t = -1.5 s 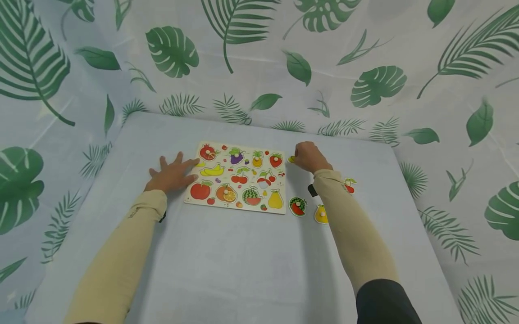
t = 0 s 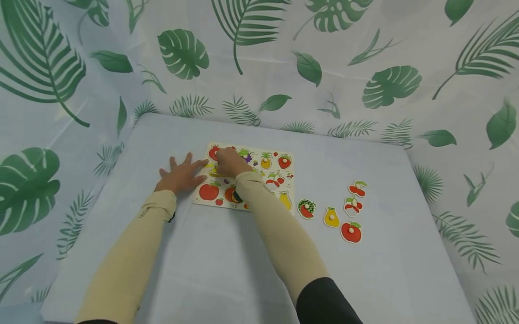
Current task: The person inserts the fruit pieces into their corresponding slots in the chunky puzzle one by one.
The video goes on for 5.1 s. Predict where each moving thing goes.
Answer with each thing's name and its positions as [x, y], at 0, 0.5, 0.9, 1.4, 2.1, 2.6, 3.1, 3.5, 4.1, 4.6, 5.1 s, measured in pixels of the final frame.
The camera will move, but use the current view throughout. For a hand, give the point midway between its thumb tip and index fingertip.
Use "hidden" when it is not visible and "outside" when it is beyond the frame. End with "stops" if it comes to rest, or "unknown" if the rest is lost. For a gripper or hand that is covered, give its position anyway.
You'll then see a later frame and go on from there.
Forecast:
right hand: [228, 168] [224, 170] [223, 170] [223, 171] [224, 171] [231, 169] [251, 167] [279, 163] [340, 174] [361, 183] [363, 185]

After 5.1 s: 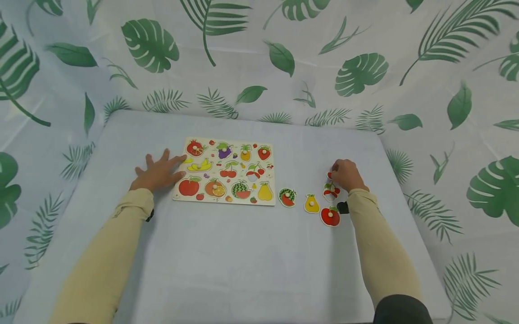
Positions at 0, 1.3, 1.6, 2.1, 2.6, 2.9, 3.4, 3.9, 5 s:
red cherry puzzle piece: [331, 175] [285, 158] [263, 155] [238, 160] [223, 168] [222, 170] [223, 171] [224, 170] [229, 169]
right hand: [340, 173] [295, 155] [274, 153] [249, 157] [234, 166] [234, 169] [233, 169] [234, 170] [254, 158]

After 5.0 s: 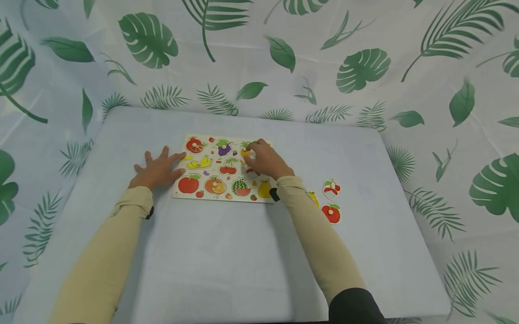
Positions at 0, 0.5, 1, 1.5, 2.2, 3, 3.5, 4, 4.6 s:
red and white lychee puzzle piece: [332, 188] [332, 188] [332, 188] [332, 188] [331, 185] [330, 188] [328, 187] [314, 181] [292, 168]
right hand: [254, 155] [282, 156] [305, 162] [324, 170] [335, 182] [335, 188] [334, 187] [324, 181] [303, 168]

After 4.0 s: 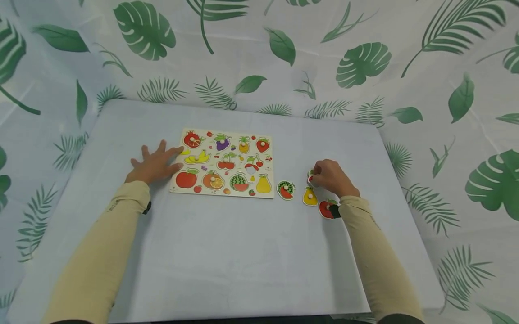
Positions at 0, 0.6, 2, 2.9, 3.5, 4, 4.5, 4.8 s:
red and white lychee puzzle piece: [312, 177] [291, 164] [248, 165] [250, 165] [250, 163] stops
right hand: [322, 177] [301, 164] [258, 163] [258, 164] [259, 162] [273, 162] [291, 170] [298, 178]

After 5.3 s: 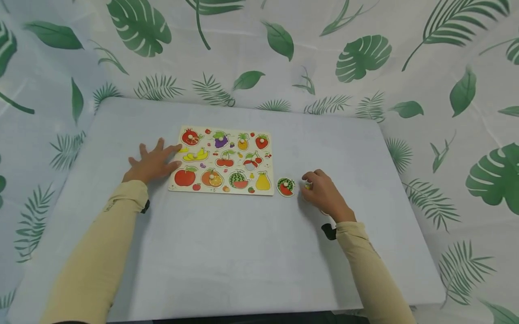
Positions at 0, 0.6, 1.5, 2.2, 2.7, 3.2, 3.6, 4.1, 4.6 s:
red apple puzzle piece: hidden [326, 204] [325, 204] [324, 199] [303, 189] [274, 182] [257, 178] [231, 174] [203, 173]
right hand: [312, 185] [333, 200] [334, 205] [334, 199] [312, 190] [284, 183] [266, 178] [241, 173] [214, 171]

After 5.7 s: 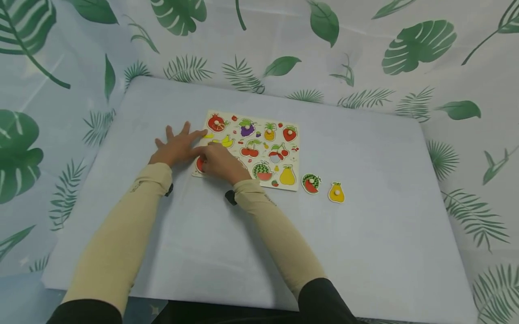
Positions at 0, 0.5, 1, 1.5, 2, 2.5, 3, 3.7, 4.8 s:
right hand: [208, 161] [208, 159] [212, 160] [212, 161] [219, 158] [245, 157] [281, 161] [315, 170] [318, 184]

